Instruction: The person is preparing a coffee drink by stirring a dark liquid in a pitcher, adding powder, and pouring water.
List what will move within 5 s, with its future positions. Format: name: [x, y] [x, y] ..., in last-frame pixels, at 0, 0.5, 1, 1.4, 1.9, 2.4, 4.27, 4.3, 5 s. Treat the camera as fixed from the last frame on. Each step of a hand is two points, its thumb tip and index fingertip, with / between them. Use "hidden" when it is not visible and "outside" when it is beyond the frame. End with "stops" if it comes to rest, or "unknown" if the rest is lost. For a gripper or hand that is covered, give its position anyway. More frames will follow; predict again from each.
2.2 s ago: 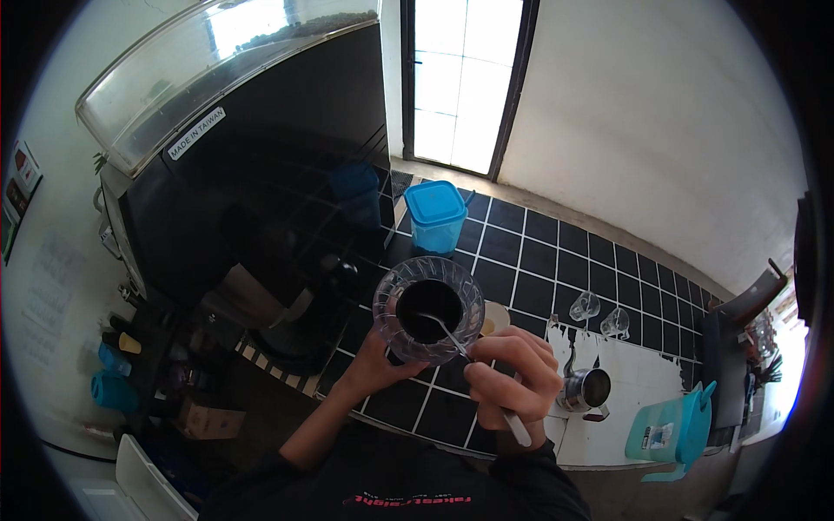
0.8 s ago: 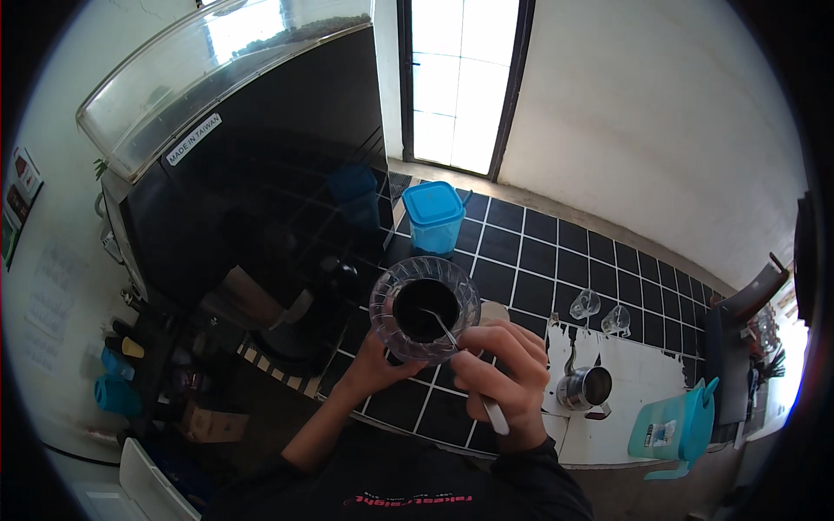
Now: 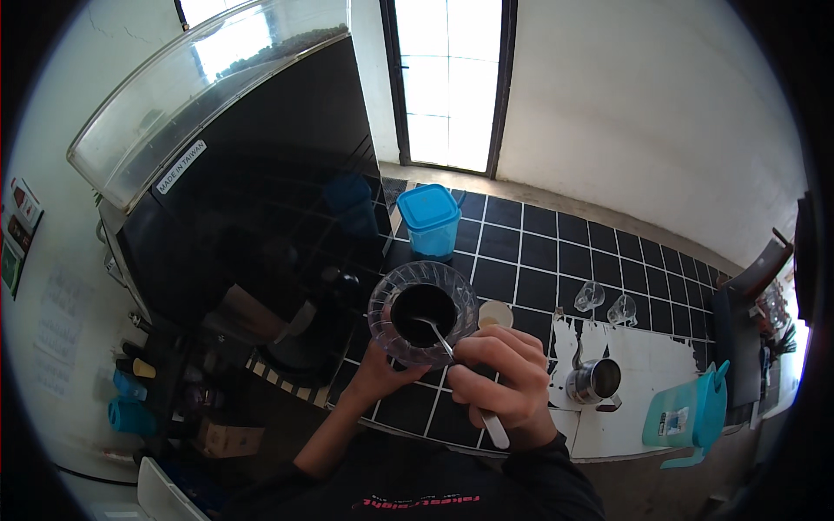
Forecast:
long metal stirring spoon: [453, 356] [455, 348] [456, 353] [468, 360] [460, 344] [457, 338] [493, 318] [497, 316] [499, 327]
right hand: [442, 389]/[451, 370] [444, 375]/[447, 354] [443, 379]/[445, 364] [450, 390]/[459, 370] [452, 373]/[457, 352] [443, 376]/[456, 351] [539, 368]/[582, 311] [558, 369]/[594, 320] [617, 396]/[615, 402]

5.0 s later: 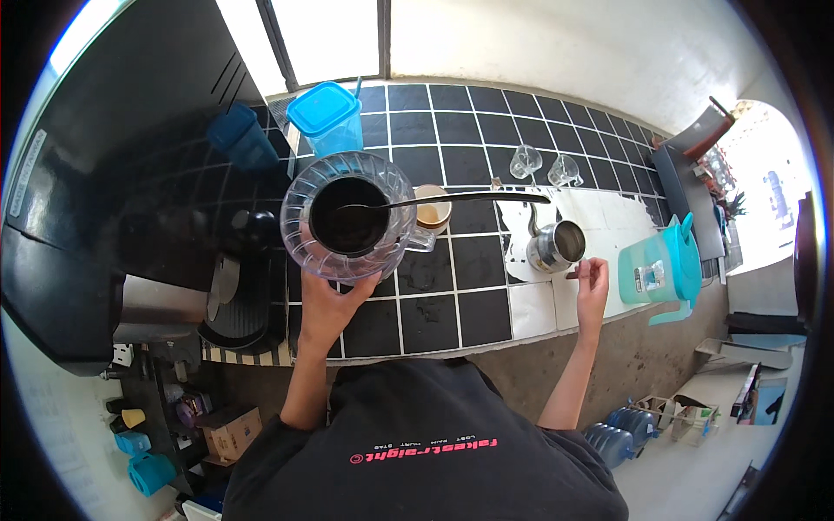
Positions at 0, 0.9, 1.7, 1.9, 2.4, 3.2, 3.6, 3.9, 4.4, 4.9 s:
blue plastic powder container: [335, 137] [335, 137] [335, 137] [335, 137] [335, 137] [332, 125] [321, 91] [321, 84] [321, 90] [328, 89]
blue square lid: [322, 108] [322, 108] [298, 108] [287, 78] [434, 111] [393, 139] stops
long metal scooping spoon: [358, 87] [358, 87] [358, 87] [358, 87] [358, 87] [350, 97] [330, 83] [322, 70] [314, 72] [360, 55]
left hand: [374, 271]/[338, 230] [368, 310]/[300, 238] [312, 292]/[309, 277] [307, 276]/[301, 259] [293, 200]/[285, 179] [354, 136]/[295, 103] [349, 118]/[283, 72] [350, 121]/[276, 62] [343, 131]/[274, 66] [348, 131]/[281, 59]
right hand: [584, 261]/[583, 267] [550, 136]/[559, 115] [338, 148]/[287, 105] [321, 119]/[296, 62] [428, 134]/[449, 89] [354, 99]/[357, 97] [365, 95]/[352, 84] [375, 91]/[352, 74] [366, 66]/[358, 64] [428, 28]/[413, 35]

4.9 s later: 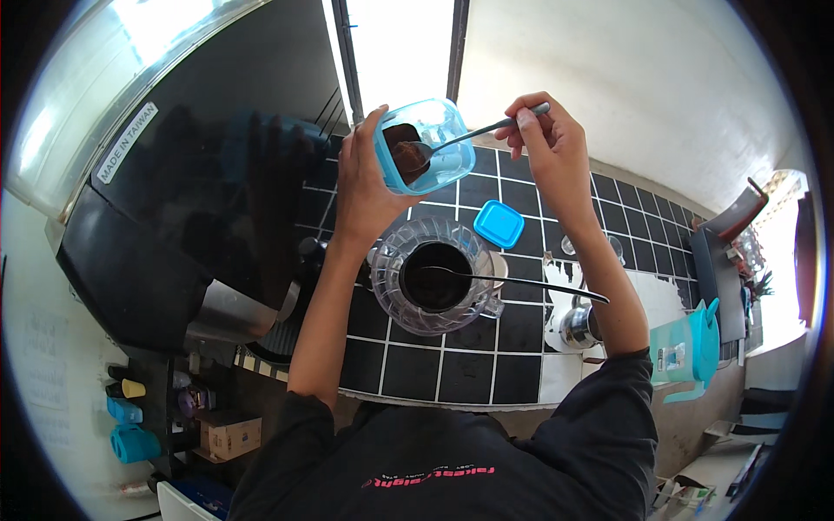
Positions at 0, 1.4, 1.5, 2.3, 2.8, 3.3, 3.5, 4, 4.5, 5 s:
blue plastic powder container: [424, 147] [419, 160] [419, 161] [427, 160] [428, 161] [424, 162] [423, 165] [411, 167] stops
long metal scooping spoon: [472, 134] [450, 155] [446, 160] [484, 146] [486, 146] [477, 149] [480, 146] [545, 149] [541, 200] [526, 220]
left hand: [433, 189]/[386, 108] [430, 198]/[372, 125] [431, 199]/[377, 124] [434, 203]/[388, 122] [436, 210]/[389, 124] [435, 208]/[386, 125] [437, 211]/[385, 129] [432, 210]/[376, 132] stops
right hand: [523, 112]/[509, 116] [479, 158]/[472, 151] [471, 162]/[463, 155] [529, 126]/[516, 131] [527, 107]/[517, 116] [520, 109]/[509, 122] [533, 109]/[521, 120] [638, 96]/[616, 98] [628, 126]/[604, 139] [642, 172]/[619, 166]

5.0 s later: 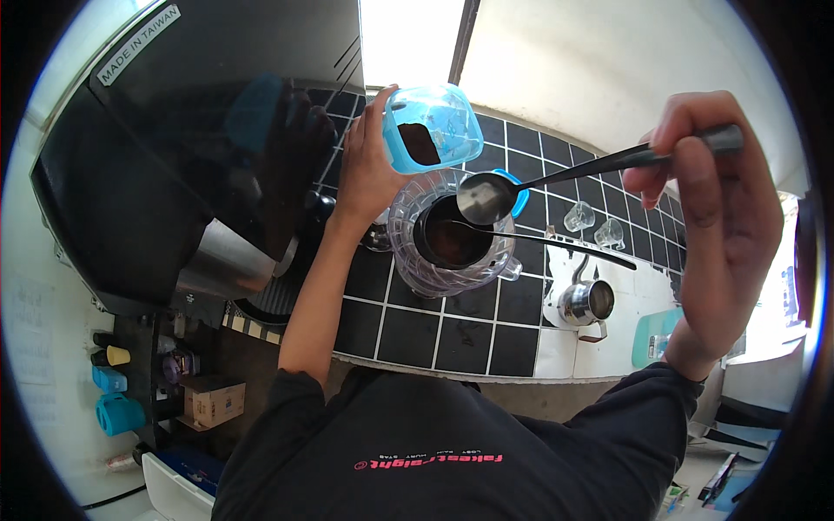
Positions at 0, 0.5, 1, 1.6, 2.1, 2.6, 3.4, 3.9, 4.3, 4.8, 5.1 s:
blue plastic powder container: [431, 129] [441, 119] [461, 107] [465, 110] [445, 116] [441, 128] [458, 119] [444, 125] [434, 130] [429, 137] [418, 150]
blue square lid: [516, 191] [516, 191] [516, 191] [516, 191] [516, 191] [516, 191] [516, 191] [516, 191] [503, 195] [473, 89] [420, 109]
long metal scooping spoon: [589, 168] [509, 115] [473, 121] [501, 106] [566, 127] [569, 224] [494, 110] [466, 120] stops
left hand: [442, 170]/[395, 89] [442, 173]/[392, 87] [443, 166]/[396, 85] [439, 165]/[399, 87] [437, 169]/[396, 87] [437, 174]/[391, 93] [457, 143]/[409, 69] [443, 138]/[394, 82] [436, 150]/[386, 100] [430, 169]/[373, 109] [406, 170]/[364, 121]
right hand: [689, 144]/[662, 138] [548, 99]/[543, 98] [494, 112]/[495, 108] [544, 86]/[537, 90] [670, 99]/[645, 96] [617, 269]/[630, 231] [526, 92]/[519, 92] [507, 153]/[515, 135] [495, 213]/[493, 177] [444, 107]/[452, 61] [403, 127]/[404, 87]

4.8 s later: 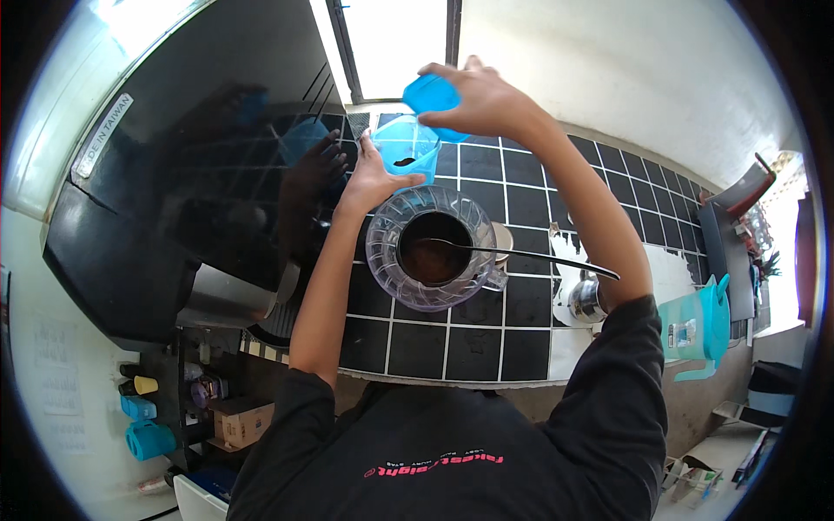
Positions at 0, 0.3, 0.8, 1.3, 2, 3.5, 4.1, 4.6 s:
long metal stirring spoon: [521, 254] [521, 254] [521, 254] [521, 254] [521, 254] [557, 248] [464, 158] [445, 153]
blue plastic powder container: [407, 154] [394, 169] [394, 169] [394, 169] [394, 169] [394, 169] hidden hidden
blue square lid: [434, 102] [395, 127] [377, 120] [386, 141] [400, 139] [393, 172] stops
steel gooseneck kettle: [585, 301] [585, 301] [585, 301] [585, 301] hidden [597, 299] [645, 290] [598, 265]
left hand: [423, 181]/[361, 129] [399, 186]/[353, 141] [380, 205]/[344, 158] [372, 238]/[346, 186] [373, 250]/[351, 199] [544, 266]/[552, 227] [470, 168]/[460, 160] [444, 159]/[435, 153]
right hand: [423, 119]/[427, 70] [388, 144]/[386, 103] [382, 137]/[375, 90] [375, 162]/[385, 118] [374, 152]/[393, 101] [610, 318]/[607, 318] [693, 305]/[693, 278] [645, 265]/[665, 271]

